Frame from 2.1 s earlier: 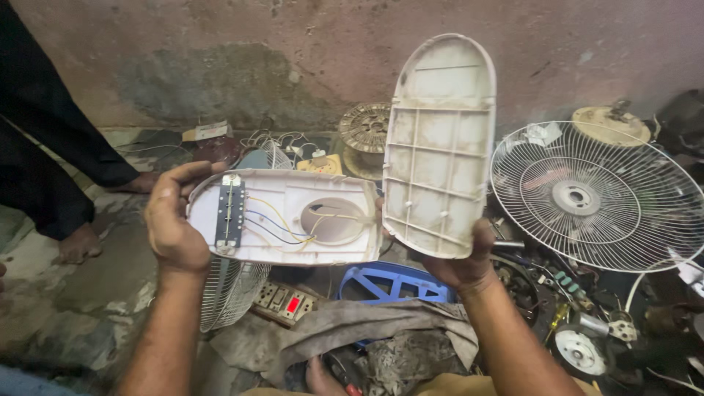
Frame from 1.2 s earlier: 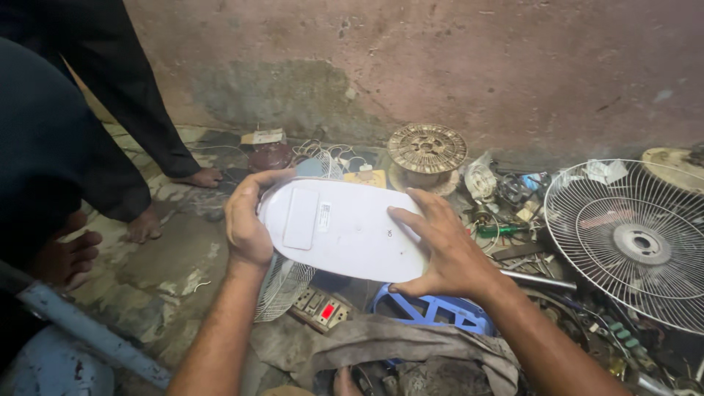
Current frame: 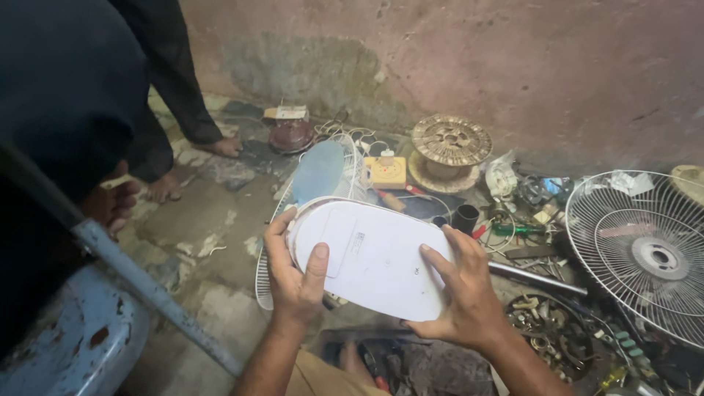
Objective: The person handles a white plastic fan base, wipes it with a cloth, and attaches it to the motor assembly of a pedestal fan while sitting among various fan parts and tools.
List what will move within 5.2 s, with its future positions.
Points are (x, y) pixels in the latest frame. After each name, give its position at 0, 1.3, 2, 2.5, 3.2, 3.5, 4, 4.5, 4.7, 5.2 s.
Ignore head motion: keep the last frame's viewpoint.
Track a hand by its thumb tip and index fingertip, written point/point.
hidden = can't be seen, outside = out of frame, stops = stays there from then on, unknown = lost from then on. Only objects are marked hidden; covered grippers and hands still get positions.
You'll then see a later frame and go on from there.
white oval plastic base cover: (372, 260) (363, 294) (368, 296) (368, 304) (363, 306) (364, 292) (375, 244) (377, 239) (379, 237) (389, 225)
white fan body with blue blades: (336, 194) (357, 235) (373, 244) (370, 248) (367, 251) (368, 234) (376, 194) (340, 285) (343, 283) (369, 280)
left hand: (322, 247)/(291, 211) (287, 293)/(276, 266) (311, 299)/(291, 262) (313, 345)/(295, 255) (314, 343)/(294, 264) (315, 334)/(293, 242) (322, 280)/(318, 190) (328, 278)/(319, 186) (330, 280)/(319, 188) (347, 280)/(322, 189)
right hand: (408, 324)/(424, 249) (418, 357)/(467, 270) (432, 352)/(460, 274) (430, 358)/(458, 277) (425, 356)/(464, 279) (420, 345)/(460, 261) (421, 309)/(462, 227) (420, 305)/(461, 225) (416, 302)/(467, 221) (415, 297)/(463, 224)

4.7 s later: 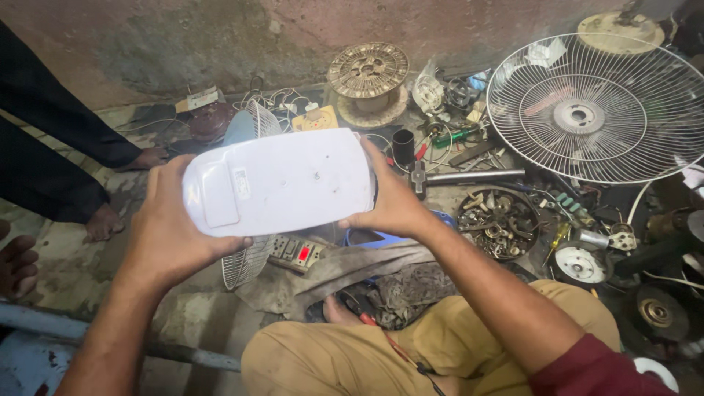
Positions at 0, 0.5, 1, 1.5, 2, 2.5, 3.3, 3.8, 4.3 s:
white oval plastic base cover: (278, 183) (285, 167) (296, 181) (292, 188) (278, 187) (274, 184) (250, 181) (242, 178) (238, 179)
white fan body with blue blades: (259, 240) (286, 227) (248, 243) (214, 144) (207, 140) (225, 241) (226, 238) (183, 234) (180, 239)
left hand: (243, 242)/(190, 158) (261, 236)/(192, 157) (258, 247)/(178, 161) (251, 243)/(175, 164) (221, 212)/(175, 166) (186, 194)/(174, 165) (154, 174)/(174, 144) (237, 215)/(152, 180) (244, 214)/(155, 181)
right hand: (341, 229)/(364, 134) (341, 225)/(366, 139) (380, 179)/(386, 157) (365, 189)/(378, 148) (337, 208)/(359, 136) (332, 232)/(360, 128) (319, 235)/(272, 145) (307, 232)/(268, 140) (291, 233)/(259, 136)

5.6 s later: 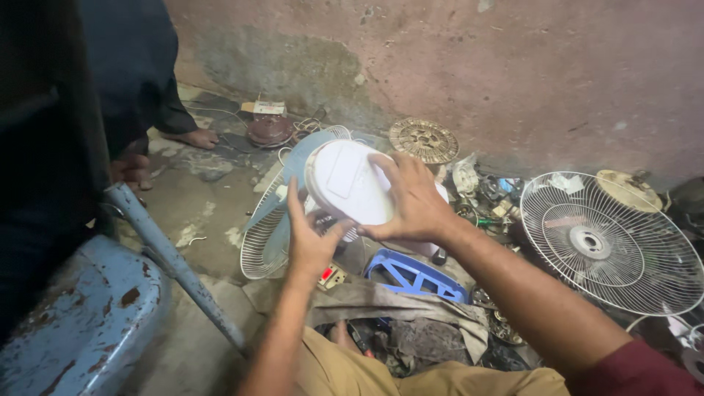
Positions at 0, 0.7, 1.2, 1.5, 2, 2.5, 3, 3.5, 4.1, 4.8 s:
white oval plastic base cover: (359, 185) (358, 191) (359, 191) (357, 189) (362, 193) (360, 200) (381, 212) (373, 219) (377, 211) (377, 208)
white fan body with blue blades: (313, 205) (310, 210) (311, 209) (312, 207) (311, 207) (307, 161) (335, 150) (355, 158) (370, 157) (364, 152)
left hand: (350, 225)/(296, 182) (350, 227)/(348, 213) (350, 229)/(357, 219) (351, 225)/(354, 226) (350, 223)/(349, 217) (329, 184)/(310, 163) (322, 187)/(306, 165) (323, 190)/(309, 169) (324, 188)/(308, 167) (354, 244)/(298, 172)
right hand: (364, 234)/(374, 155) (368, 240)/(369, 164) (367, 239)/(372, 162) (362, 239)/(371, 164) (364, 241)/(374, 165) (358, 248)/(369, 174) (460, 204)/(450, 188) (439, 207)/(435, 201) (412, 275)/(444, 194) (415, 268)/(434, 191)

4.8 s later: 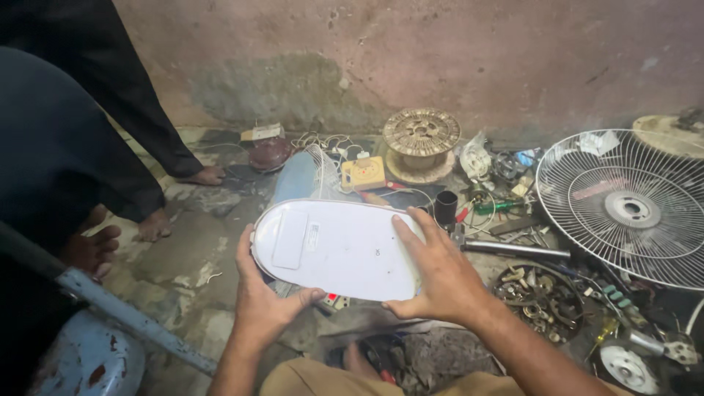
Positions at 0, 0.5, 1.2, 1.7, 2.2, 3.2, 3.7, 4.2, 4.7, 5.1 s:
white oval plastic base cover: (339, 249) (333, 238) (346, 232) (342, 229) (347, 225) (354, 218) (357, 213) (357, 210) (346, 208) (347, 210)
white fan body with blue blades: (313, 191) (317, 183) (296, 280) (293, 275) (298, 280) (312, 278) (320, 266) (326, 264) (321, 269) (333, 277)
left hand: (321, 292)/(248, 229) (317, 278)/(246, 219) (309, 278)/(331, 181) (307, 278)/(331, 180) (336, 278)/(328, 183) (367, 275)/(349, 170) (370, 267)/(380, 183) (378, 267)/(385, 176) (376, 271)/(384, 170) (403, 264)/(399, 165)
right hand: (391, 308)/(401, 217) (387, 293)/(380, 201) (391, 295)/(379, 207) (387, 283)/(372, 200) (368, 280)/(366, 190) (390, 276)/(383, 191) (386, 271)/(388, 185) (394, 264)/(387, 189) (404, 221)/(403, 194) (436, 232)/(401, 211)

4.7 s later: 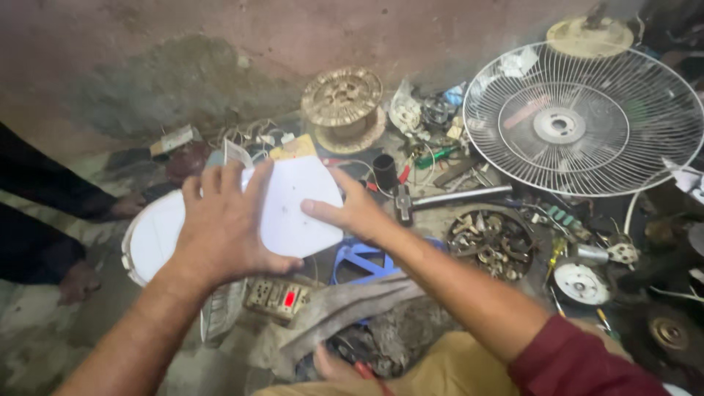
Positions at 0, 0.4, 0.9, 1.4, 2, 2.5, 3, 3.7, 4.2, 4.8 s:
white oval plastic base cover: (236, 218) (232, 222) (231, 224) (229, 224) (236, 228) (229, 251) (235, 242) (238, 225) (240, 224) (246, 225)
white fan body with blue blades: (227, 293) (236, 299) (251, 288) (245, 159) (223, 164) (194, 325) (186, 323) (243, 165) (216, 177) (221, 170)
left hand: (288, 274)/(264, 164) (314, 258)/(273, 155) (318, 254)/(289, 154) (326, 254)/(301, 156) (334, 244)/(305, 155) (346, 269)/(335, 179) (326, 262)/(308, 186) (332, 246)/(323, 161) (324, 259)/(317, 173) (293, 272)/(316, 183)
right hand: (305, 211)/(306, 179) (338, 213)/(308, 198) (331, 248)/(317, 208) (328, 247)/(318, 204) (334, 205)/(338, 167) outside (302, 137)/(297, 105) (340, 221)/(330, 204) (340, 228)/(338, 199) (333, 252)/(344, 203)

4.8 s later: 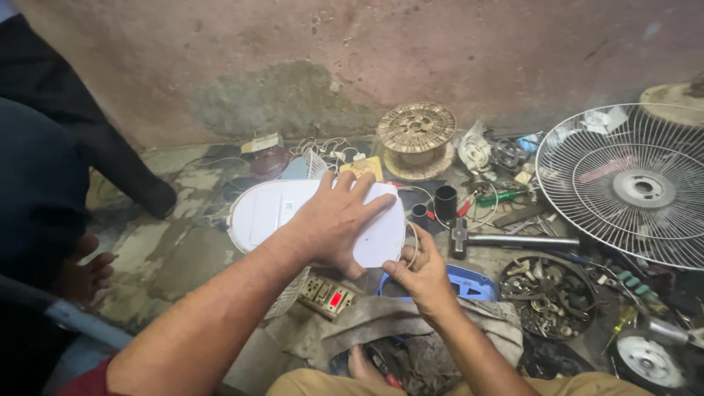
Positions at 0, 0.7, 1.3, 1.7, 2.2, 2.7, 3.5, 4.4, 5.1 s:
white fan body with blue blades: (308, 171) (298, 284) (318, 171) (316, 175) (322, 174) (328, 174) (305, 278) (302, 287) (305, 289)
dirty grey cloth: (401, 323) (401, 323) (401, 323) (401, 323) (401, 323) (401, 323) (401, 323) (389, 367) (388, 367)
left hand: (351, 274)/(388, 198) (365, 275)/(394, 190) (368, 275)/(392, 197) (372, 277)/(391, 198) (369, 277)/(392, 199) (382, 272)/(389, 201) (376, 268)/(379, 191) (378, 270)/(383, 196) (378, 274)/(383, 196)
right hand: (387, 265)/(404, 222) (387, 263)/(404, 220) (389, 267)/(403, 223) (388, 269)/(405, 215) (390, 268)/(403, 218) (389, 267)/(402, 216) (527, 264)/(532, 248) outside outside

